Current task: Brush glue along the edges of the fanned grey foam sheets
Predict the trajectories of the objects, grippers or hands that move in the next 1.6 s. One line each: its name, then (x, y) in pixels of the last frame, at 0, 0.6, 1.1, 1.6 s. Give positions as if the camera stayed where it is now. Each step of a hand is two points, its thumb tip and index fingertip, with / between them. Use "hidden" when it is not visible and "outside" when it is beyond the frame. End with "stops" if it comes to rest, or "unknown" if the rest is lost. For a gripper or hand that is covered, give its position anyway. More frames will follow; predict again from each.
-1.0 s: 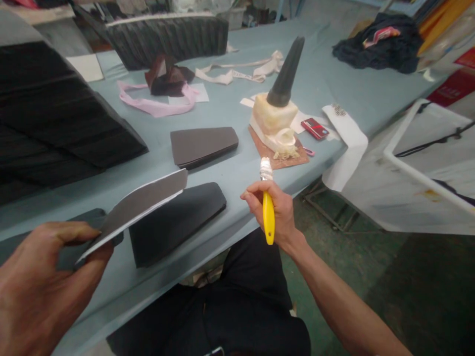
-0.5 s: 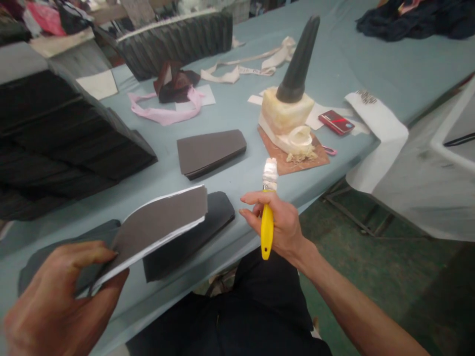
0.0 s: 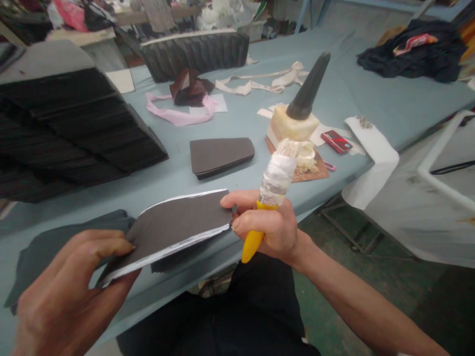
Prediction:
yellow-handled glue brush: (269, 203) (263, 191) (260, 181) (258, 170)
tapered grey foam sheet: (171, 227) (151, 227) (156, 218) (146, 224)
left hand: (130, 254)/(126, 254) (114, 254)/(114, 258) (112, 264)/(107, 265) (126, 252)/(130, 252)
right hand: (232, 219)/(232, 235) (202, 226)/(198, 244) unknown

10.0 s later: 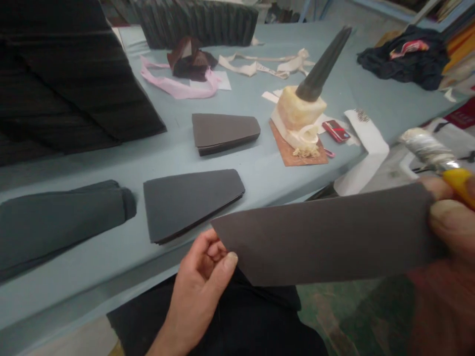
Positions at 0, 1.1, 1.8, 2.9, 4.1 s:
yellow-handled glue brush: hidden (292, 195) (253, 173) (255, 167) (253, 171)
tapered grey foam sheet: (323, 240) (209, 234) (182, 197) (194, 191) (196, 196)
left hand: (232, 251)/(231, 233) (159, 265)/(159, 254) (136, 216)/(144, 207) (151, 210)/(156, 207) (158, 212)/(160, 208)

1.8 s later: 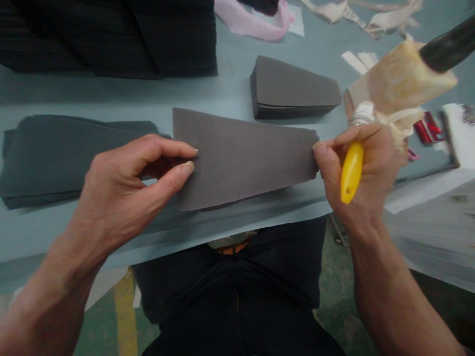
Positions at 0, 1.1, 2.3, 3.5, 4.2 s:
yellow-handled glue brush: (356, 148) (351, 141) (344, 146) stops
tapered grey foam sheet: (245, 158) (255, 155) (253, 162) stops
left hand: (190, 167)/(195, 159) (205, 165)/(207, 163) (207, 170)/(206, 167) stops
right hand: (315, 148)/(332, 146) (315, 141)/(335, 137) (310, 145)/(329, 146) stops

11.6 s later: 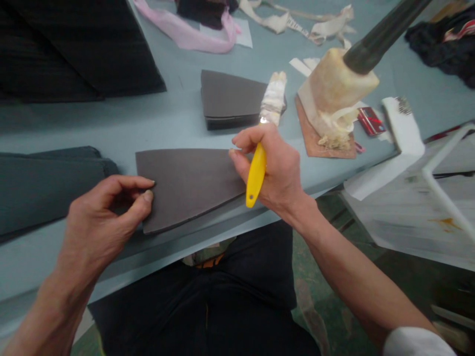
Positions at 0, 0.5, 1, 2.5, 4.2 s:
yellow-handled glue brush: (264, 138) (224, 145) (228, 151) (225, 154) (290, 174)
left hand: (151, 196)/(151, 187) (151, 195)/(155, 186) (152, 195)/(156, 186) (203, 189)/(182, 154) (92, 196)/(94, 158)
right hand: (237, 151)/(237, 147) (201, 168)/(204, 156) (199, 178)/(208, 164) (213, 171)/(205, 164) (264, 172)/(273, 164)

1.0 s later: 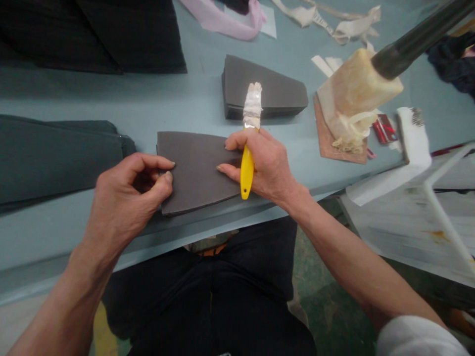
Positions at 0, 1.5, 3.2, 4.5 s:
yellow-handled glue brush: (249, 140) (245, 143) (306, 170) (278, 159)
left hand: (170, 177)/(171, 168) (219, 177)/(200, 139) (119, 168)/(115, 131) (154, 184)/(147, 149)
right hand: (216, 165)/(226, 151) (230, 160)/(225, 151) (281, 166)/(290, 159) (256, 154)/(267, 152)

